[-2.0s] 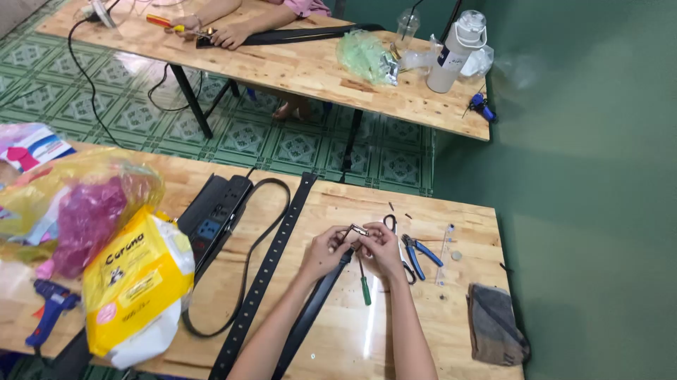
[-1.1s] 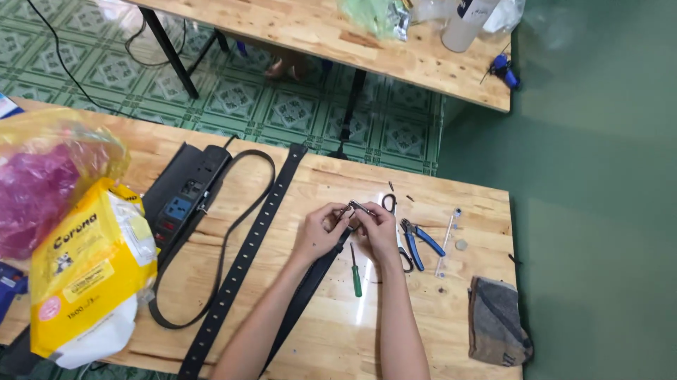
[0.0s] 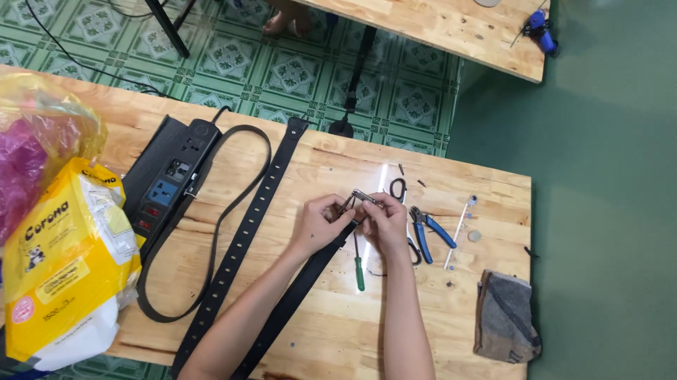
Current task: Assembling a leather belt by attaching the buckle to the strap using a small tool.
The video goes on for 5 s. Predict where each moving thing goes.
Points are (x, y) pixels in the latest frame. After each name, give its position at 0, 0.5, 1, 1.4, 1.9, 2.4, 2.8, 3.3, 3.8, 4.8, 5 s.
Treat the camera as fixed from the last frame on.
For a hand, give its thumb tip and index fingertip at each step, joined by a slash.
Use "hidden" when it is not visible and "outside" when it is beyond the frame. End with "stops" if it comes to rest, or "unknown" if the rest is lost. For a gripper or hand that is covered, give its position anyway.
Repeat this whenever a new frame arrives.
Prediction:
black leather belt with metal buckle: (305, 280) (310, 281) (308, 286) (306, 283) (299, 286) (299, 289) (298, 292) stops
left hand: (351, 214)/(350, 211) (355, 215)/(358, 206) (352, 217)/(357, 199) (356, 218)/(356, 208) (352, 220)/(352, 213) (353, 219)/(353, 212) (352, 219)/(353, 210) (356, 223)/(354, 218) (355, 228)/(354, 211) (355, 225)/(354, 217) (353, 225)/(355, 218)
right hand: (365, 202)/(364, 199) (368, 201)/(366, 199) (362, 202)/(360, 201) (367, 198)/(364, 197) (361, 203)/(360, 199) (364, 204)/(361, 201) (357, 209)/(359, 207) (359, 210)/(360, 210) (353, 214)/(358, 210) (365, 205)/(367, 204) (359, 212)/(365, 208)

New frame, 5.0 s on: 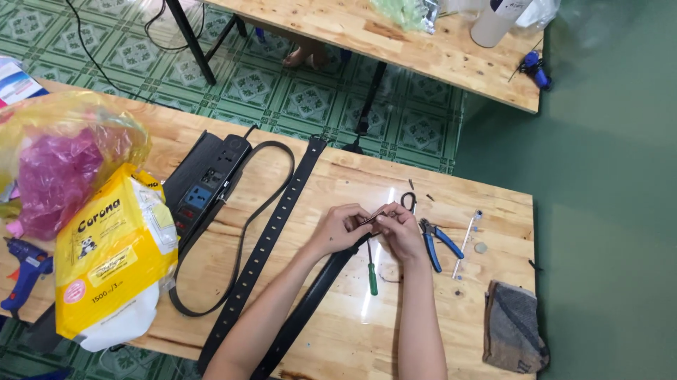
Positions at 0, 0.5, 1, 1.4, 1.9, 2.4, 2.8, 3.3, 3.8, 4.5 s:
right hand: (375, 217)/(380, 214) (371, 220)/(380, 215) (374, 214)/(380, 208) (371, 213)/(376, 206) (374, 214)/(378, 199) (371, 215)/(376, 199) (368, 218)/(373, 200) (373, 213)/(371, 202) (371, 217)/(375, 199) (374, 214)/(385, 196)

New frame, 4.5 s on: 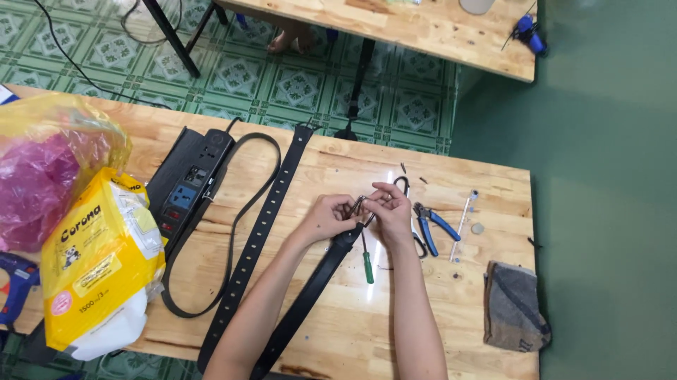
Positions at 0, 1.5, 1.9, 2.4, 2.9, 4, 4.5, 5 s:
right hand: (364, 203)/(375, 184) (364, 205)/(367, 183) (360, 208)/(363, 184) (364, 205)/(367, 182) (359, 209)/(365, 183) (355, 203)/(355, 193) (357, 201)/(357, 190) (361, 208)/(362, 197)

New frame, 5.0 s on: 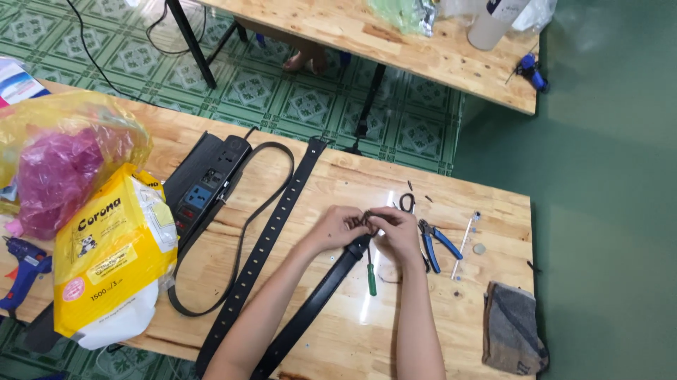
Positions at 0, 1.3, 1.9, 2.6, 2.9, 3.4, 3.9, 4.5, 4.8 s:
left hand: (369, 231)/(366, 228) (370, 226)/(364, 227) (370, 225)/(366, 222) (371, 230)/(371, 222) (368, 226)/(368, 222) (360, 220)/(363, 220) stops

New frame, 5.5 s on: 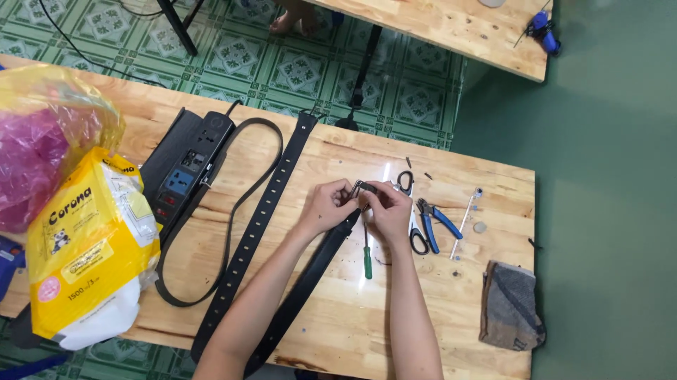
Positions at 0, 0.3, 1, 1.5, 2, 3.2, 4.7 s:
left hand: (355, 202)/(351, 200) (356, 202)/(359, 192) (358, 200)/(358, 195) (355, 194)/(354, 196) (355, 195)/(355, 195) (358, 209)/(359, 196) (363, 218)/(361, 199)

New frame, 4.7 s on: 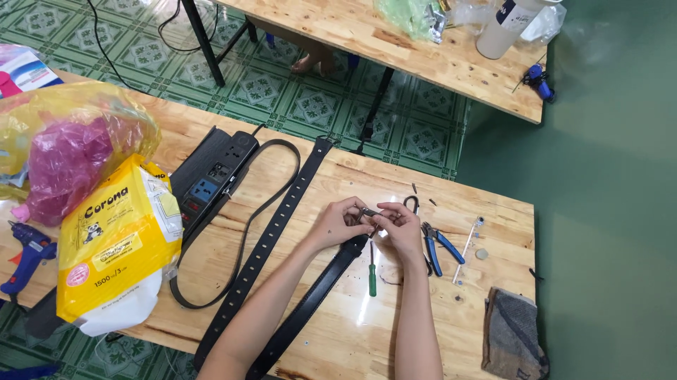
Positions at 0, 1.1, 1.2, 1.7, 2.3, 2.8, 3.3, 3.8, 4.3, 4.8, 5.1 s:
left hand: (370, 233)/(369, 215) (369, 227)/(369, 213) (367, 227)/(369, 213) (365, 226)/(368, 213) (362, 219)/(368, 212) stops

